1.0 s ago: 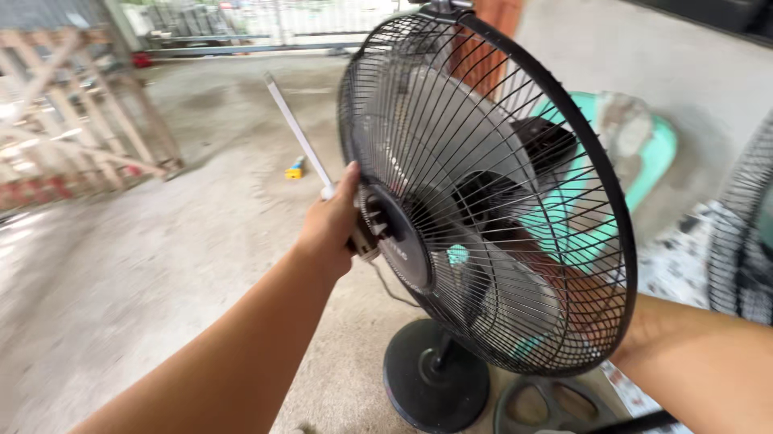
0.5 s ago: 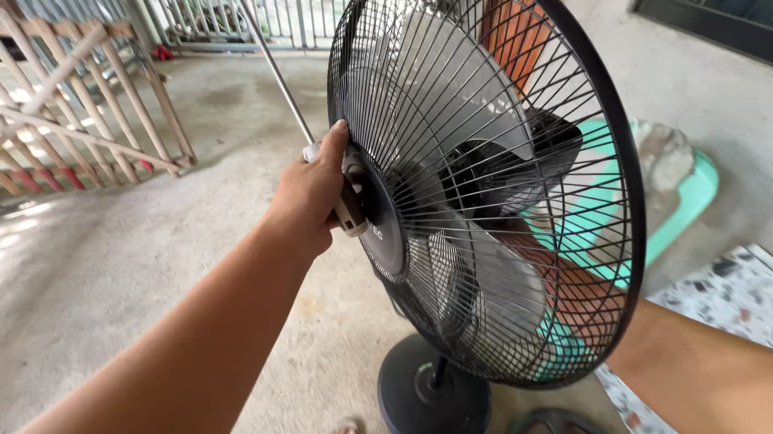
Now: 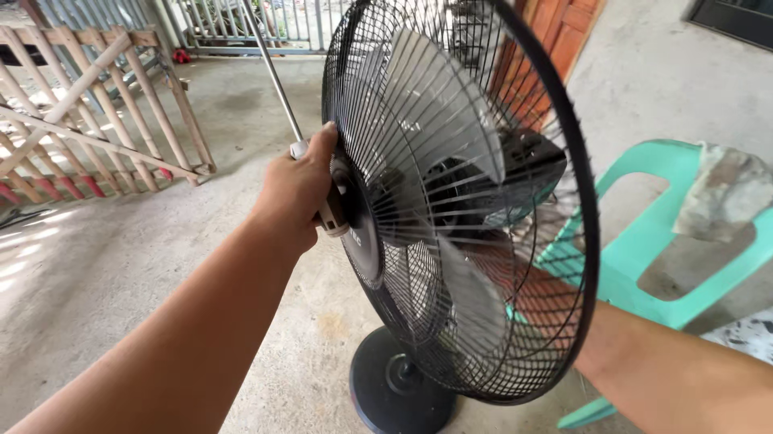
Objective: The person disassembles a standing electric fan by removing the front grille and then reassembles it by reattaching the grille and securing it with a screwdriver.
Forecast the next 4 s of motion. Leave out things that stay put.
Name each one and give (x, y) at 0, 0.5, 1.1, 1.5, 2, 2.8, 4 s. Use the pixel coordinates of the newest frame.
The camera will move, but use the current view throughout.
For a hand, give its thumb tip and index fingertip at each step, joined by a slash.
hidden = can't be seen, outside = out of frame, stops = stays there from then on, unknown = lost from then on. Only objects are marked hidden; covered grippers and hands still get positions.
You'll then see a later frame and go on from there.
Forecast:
black standing fan with grey blades: (441, 211) (406, 210) (344, 172) (344, 172) hidden hidden hidden
long screwdriver: (298, 147) (274, 150) (443, 210) (562, 252) (538, 324) (525, 284) (661, 93)
left hand: (332, 127)/(339, 163) (299, 127)/(304, 160) unknown
right hand: (464, 258)/(451, 254) (417, 232)/(402, 230) (491, 244)/(494, 242) (604, 290)/(592, 294) (591, 354)/(587, 366) (591, 315)/(580, 315) outside

